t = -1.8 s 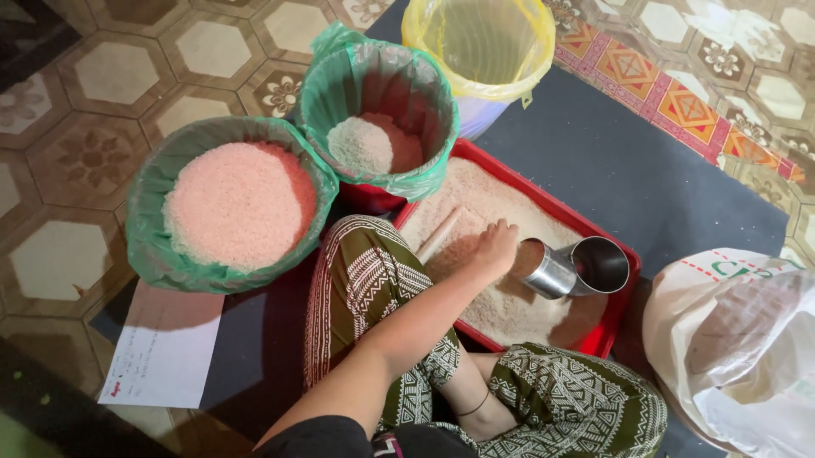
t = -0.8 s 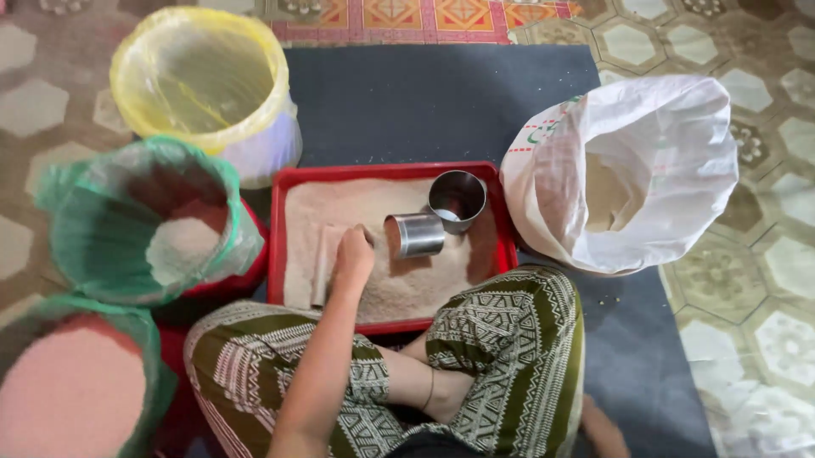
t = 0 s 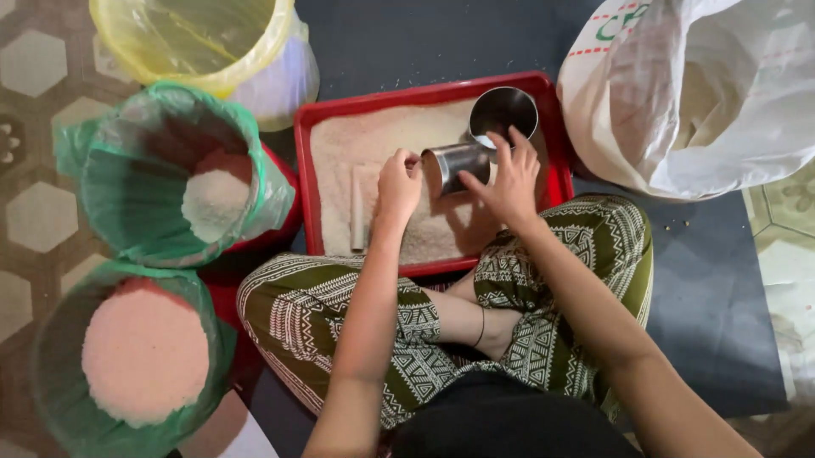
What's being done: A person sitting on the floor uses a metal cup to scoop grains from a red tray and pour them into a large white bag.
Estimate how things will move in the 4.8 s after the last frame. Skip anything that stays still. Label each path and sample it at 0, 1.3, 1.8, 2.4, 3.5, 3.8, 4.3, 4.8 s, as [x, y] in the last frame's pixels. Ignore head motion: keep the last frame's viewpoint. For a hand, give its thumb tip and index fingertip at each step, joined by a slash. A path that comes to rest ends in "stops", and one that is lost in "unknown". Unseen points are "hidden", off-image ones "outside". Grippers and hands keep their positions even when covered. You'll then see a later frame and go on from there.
small shiny steel cup: [456, 169] [468, 153] [434, 160] [399, 173] [418, 180] [401, 168] [397, 171] [440, 156]
large dark metal cup: [503, 120] [503, 120] [503, 120] [512, 126] [503, 150] [519, 143] [518, 141] [502, 148]
left hand: [421, 166]/[417, 163] [404, 170]/[401, 165] [397, 156]/[406, 162] [387, 149]/[375, 162] [422, 161]/[395, 160] [399, 146]/[377, 153] [391, 154]/[377, 154] [434, 141]/[418, 144]
right hand: [458, 173]/[489, 133] [434, 186]/[443, 161] [419, 213]/[434, 165] [520, 140]/[547, 114] [495, 162]/[526, 121] [489, 165]/[529, 120] [489, 163]/[527, 126] [498, 145]/[530, 127]

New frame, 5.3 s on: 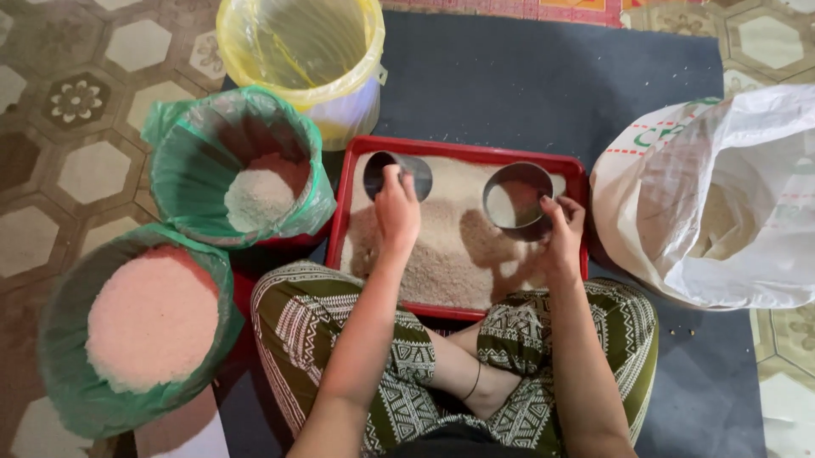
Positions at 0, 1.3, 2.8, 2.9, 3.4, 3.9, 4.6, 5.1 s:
small shiny steel cup: [399, 178] [444, 211] [440, 213] [439, 213] [450, 207] stops
large dark metal cup: [520, 201] [497, 182] [484, 192] [481, 193] [531, 179] [521, 208] [547, 190] [504, 197]
left hand: [412, 175]/[407, 171] [435, 199]/[427, 195] stops
right hand: [548, 195]/[564, 197] [467, 222]/[521, 201] [461, 239]/[503, 220] [460, 240]/[500, 220] [490, 226]/[539, 204] [493, 230]/[528, 208] [513, 215]/[577, 196] [478, 241]/[528, 215]

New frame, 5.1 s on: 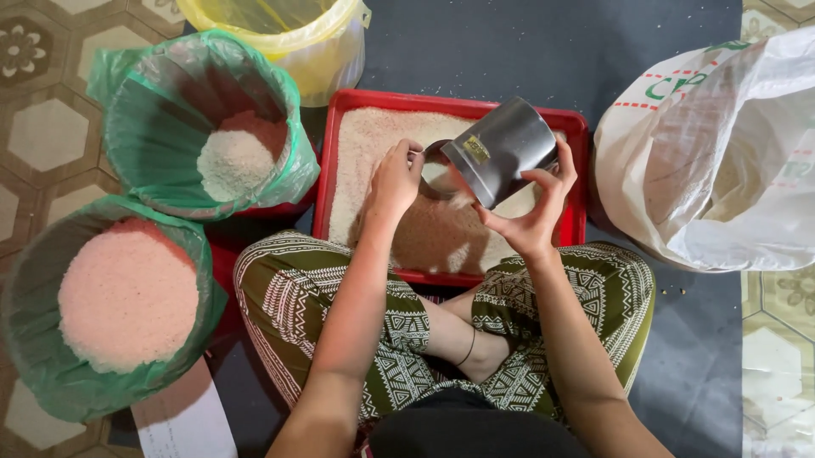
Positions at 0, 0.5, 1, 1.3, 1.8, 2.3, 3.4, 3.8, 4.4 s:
large dark metal cup: [499, 153] [494, 150] [486, 154] [478, 159] [492, 159] [526, 164] [501, 154] [488, 165] [543, 155]
short beige leveling stick: hidden hidden hidden hidden hidden hidden [390, 176] [392, 172] [401, 121]
left hand: [423, 156]/[420, 153] [421, 155]/[418, 152] [404, 152]/[403, 152] [389, 173]/[372, 167] [383, 181]/[368, 170] [375, 176]/[359, 175] [407, 155]/[380, 159] [395, 146]/[392, 150] [417, 128]/[396, 112]
right hand: [469, 201]/[524, 173] [465, 201]/[518, 173] [460, 207]/[508, 178] [455, 210]/[496, 184] [466, 211]/[510, 180] [498, 188]/[530, 158] [470, 201]/[518, 170] [464, 220]/[494, 193] [506, 185]/[557, 160]

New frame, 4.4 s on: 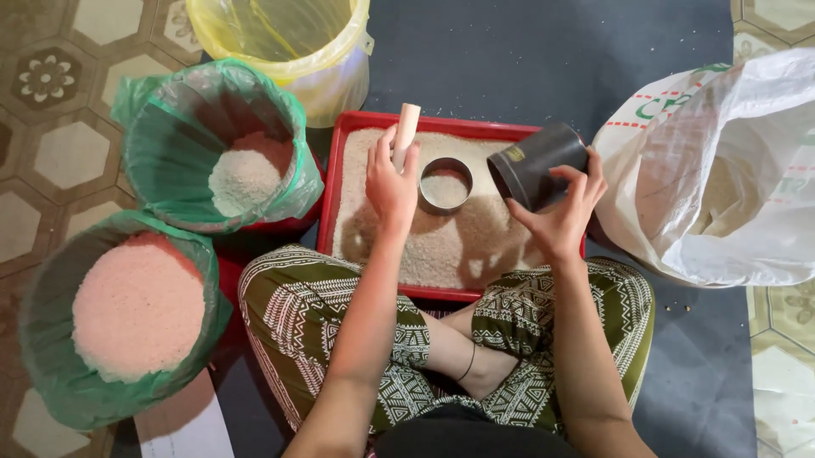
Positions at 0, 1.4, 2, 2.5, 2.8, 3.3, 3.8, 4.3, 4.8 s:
small shiny steel cup: [444, 186] [444, 186] [448, 177] [432, 158] [372, 117] [282, 119] [267, 123] [250, 128] [252, 126]
large dark metal cup: [539, 168] [519, 176] [521, 178] [523, 179] stops
short beige leveling stick: [404, 137] [483, 161] [476, 204] stops
left hand: [419, 144]/[399, 129] [489, 158]/[476, 131] [469, 202]/[447, 142] [461, 176]/[418, 121] [410, 119]/[342, 73] [270, 117]/[242, 105] [234, 128]/[243, 118] [230, 130]/[238, 116] [223, 134]/[241, 118]
right hand: [505, 197]/[553, 172] [500, 169]/[538, 161] [502, 174]/[540, 164] [504, 175]/[542, 165] [512, 175]/[548, 165] [521, 176]/[553, 163] stops

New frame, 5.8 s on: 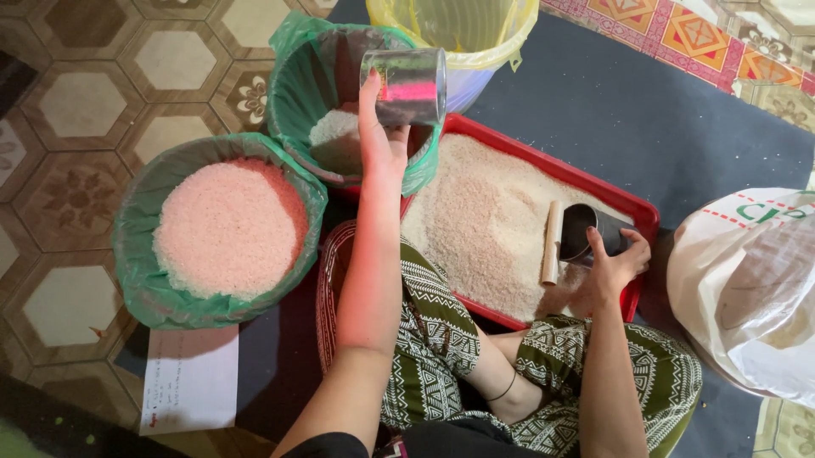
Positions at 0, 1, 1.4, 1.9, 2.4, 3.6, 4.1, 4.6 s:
small shiny steel cup: [404, 87] [399, 83] [398, 82] [392, 79] [383, 76] [355, 71] [382, 72] [541, 147]
left hand: [371, 82]/[387, 73] [362, 84]/[377, 77] [358, 83]/[375, 75] [350, 83]/[368, 74] [338, 85]/[359, 77] [310, 92]/[338, 74] [349, 84]/[360, 67] [543, 132]/[505, 111]
right hand: [593, 231]/[625, 230] [592, 230]/[623, 231] [591, 231]/[623, 232] [592, 231]/[623, 232] [591, 230]/[623, 231] [591, 230]/[624, 231] [590, 229]/[622, 231] [575, 232]/[617, 231]

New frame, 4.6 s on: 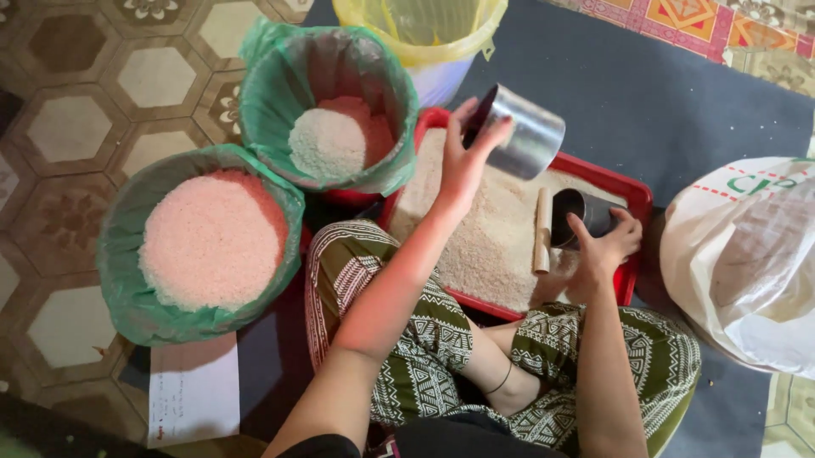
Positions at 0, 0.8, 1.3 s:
small shiny steel cup: [516, 132] [478, 190] [475, 190]
large dark metal cup: [586, 220] [587, 221] [564, 206]
left hand: [513, 118]/[479, 99] [495, 213]/[477, 157] [494, 205]/[479, 181]
right hand: [569, 215]/[612, 211] [557, 212]/[604, 208] [526, 222]/[566, 201]

